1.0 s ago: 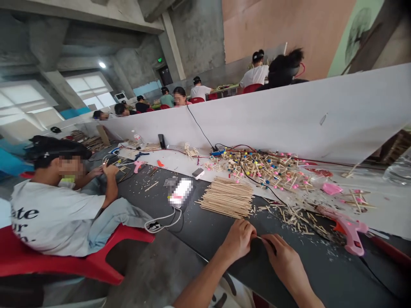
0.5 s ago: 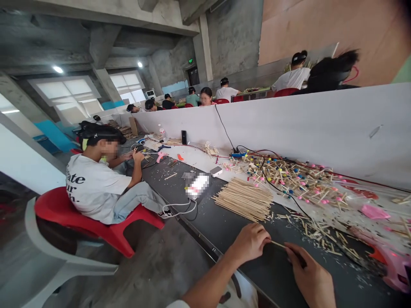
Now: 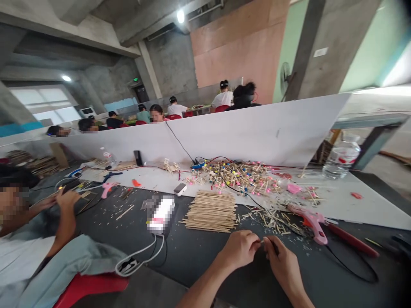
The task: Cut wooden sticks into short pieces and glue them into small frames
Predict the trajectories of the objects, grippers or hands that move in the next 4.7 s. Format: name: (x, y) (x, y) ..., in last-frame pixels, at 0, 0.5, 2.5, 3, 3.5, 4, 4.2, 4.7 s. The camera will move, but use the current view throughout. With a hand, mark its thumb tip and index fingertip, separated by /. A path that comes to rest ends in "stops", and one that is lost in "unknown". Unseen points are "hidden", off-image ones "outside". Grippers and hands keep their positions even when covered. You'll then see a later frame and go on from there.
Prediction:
short wooden stick: (262, 242) (265, 237) (260, 232) (260, 232) (251, 224) (287, 260) (290, 264) (307, 268)
dark blue cutting pliers: (401, 248) (401, 248) outside outside (377, 272) (330, 278) (346, 287) outside
left hand: (259, 245)/(259, 246) (270, 237)/(270, 228) (262, 227)/(257, 218) (264, 229)/(253, 225) (260, 224)/(259, 222) (288, 262)/(287, 262) (271, 242)/(274, 241) (172, 206)/(157, 199)
right hand: (264, 239)/(264, 246) (271, 233)/(266, 234) outside unknown

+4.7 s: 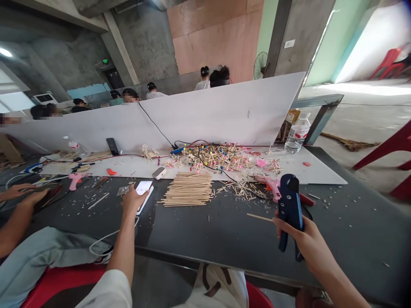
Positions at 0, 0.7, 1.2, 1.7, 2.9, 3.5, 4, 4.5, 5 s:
short wooden stick: (261, 217) (261, 216) (265, 212) (243, 192) (243, 195) stops
dark blue cutting pliers: (290, 209) (288, 208) (287, 206) (266, 205) (260, 209) stops
left hand: (149, 189)/(132, 183) (152, 185)/(143, 179) (268, 216)/(271, 219) (247, 193)/(249, 194) (250, 196)/(247, 201) stops
right hand: (273, 216)/(275, 216) (271, 214)/(274, 213) (270, 212)/(274, 212) (263, 214)/(266, 218) (258, 221)/(263, 226) stops

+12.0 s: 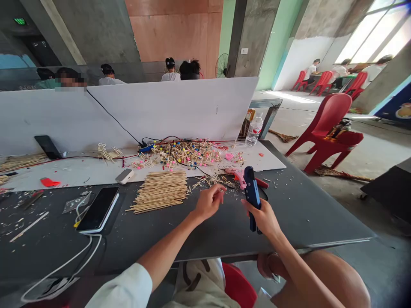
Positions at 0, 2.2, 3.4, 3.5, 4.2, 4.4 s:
short wooden stick: (220, 192) (214, 220) (233, 202) (236, 202) (235, 203) (216, 209)
dark blue cutting pliers: (252, 194) (223, 205) (244, 186) (246, 185) (243, 185) (242, 187)
long wooden stick: hidden hidden (222, 175) (228, 178) (234, 188) (225, 178)
left hand: (224, 194)/(227, 191) (147, 207)/(153, 203) (228, 186)/(226, 192) (234, 192)/(231, 199) (238, 202)/(236, 207) (232, 194)/(228, 197)
right hand: (242, 200)/(248, 209) (219, 215)/(219, 214) (237, 196)/(236, 195) (239, 195)/(239, 194) (236, 196)/(236, 195) (236, 196)/(236, 195)

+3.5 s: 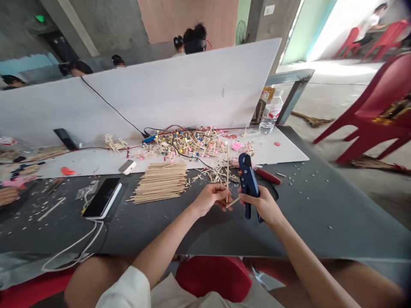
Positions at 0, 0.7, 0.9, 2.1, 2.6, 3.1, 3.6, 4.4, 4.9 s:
short wooden stick: (233, 202) (233, 203) (212, 208) stops
dark blue cutting pliers: (249, 182) (245, 182) (245, 184) (229, 198) (229, 197) (229, 198) (232, 196) (232, 194) (230, 198)
long wooden stick: (227, 174) (234, 186) (224, 173) (200, 186) (199, 186) (199, 187) (201, 183) (201, 184) (205, 184)
left hand: (232, 191)/(230, 198) (236, 202)/(234, 207) (230, 193)/(228, 195) (219, 183)/(215, 184) (218, 183)/(215, 184) (219, 184)/(216, 184) (218, 183)/(218, 187) (215, 189)/(220, 193) (214, 186)/(217, 183)
right hand: (239, 194)/(240, 192) (236, 195)/(238, 193) (236, 194)/(237, 193) (226, 210)/(226, 211) (226, 209)/(228, 213) (225, 210)/(227, 213) (229, 206)/(233, 213) (230, 205)/(235, 213) (229, 209)/(236, 216)

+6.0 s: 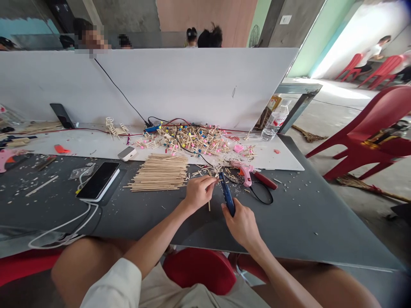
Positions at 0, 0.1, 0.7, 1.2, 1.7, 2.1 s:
long wooden stick: (207, 184) (207, 184) (207, 183) (205, 183) (205, 184) (193, 189)

